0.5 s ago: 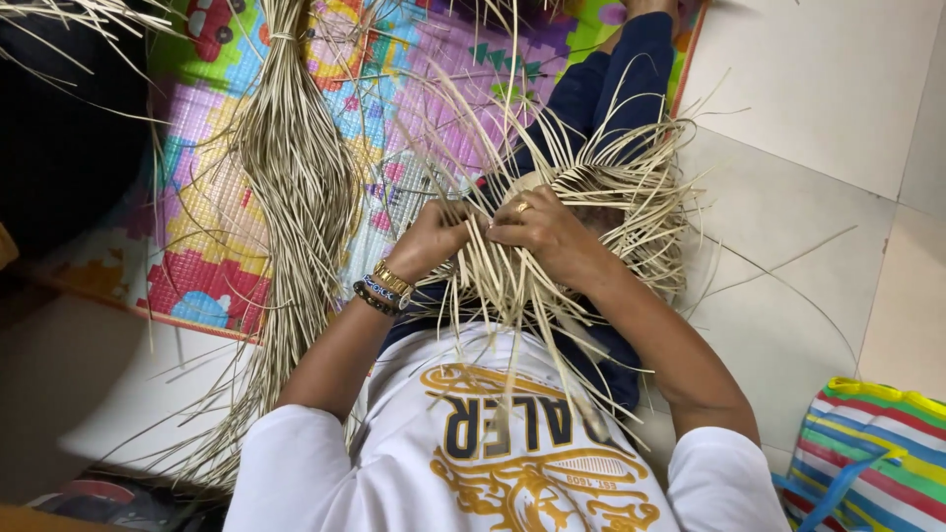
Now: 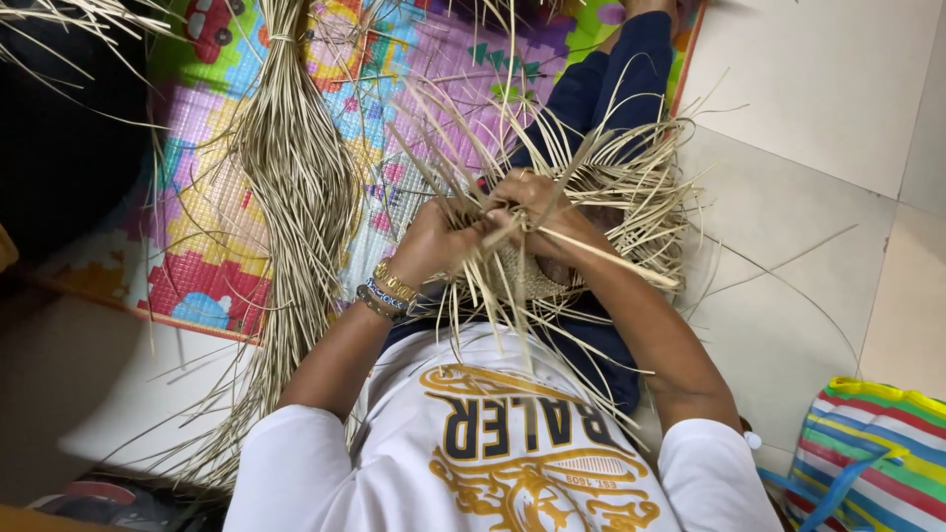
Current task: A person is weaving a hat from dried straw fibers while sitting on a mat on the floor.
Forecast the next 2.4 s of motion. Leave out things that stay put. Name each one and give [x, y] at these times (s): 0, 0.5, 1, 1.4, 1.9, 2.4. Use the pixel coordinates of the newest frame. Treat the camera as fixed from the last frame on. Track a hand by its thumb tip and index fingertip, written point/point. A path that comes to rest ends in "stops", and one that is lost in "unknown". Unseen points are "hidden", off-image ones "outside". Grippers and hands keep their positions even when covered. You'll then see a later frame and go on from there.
left hand: [488, 231]/[479, 235] [483, 229]/[484, 229] [488, 220]/[487, 225] [489, 226]/[493, 219] [489, 219]/[487, 223] [488, 221]/[490, 228]
right hand: [494, 215]/[495, 210] [496, 226]/[493, 222] [504, 230]/[500, 227] [493, 213]/[501, 206] [502, 233]/[501, 230] [506, 232]/[505, 233]

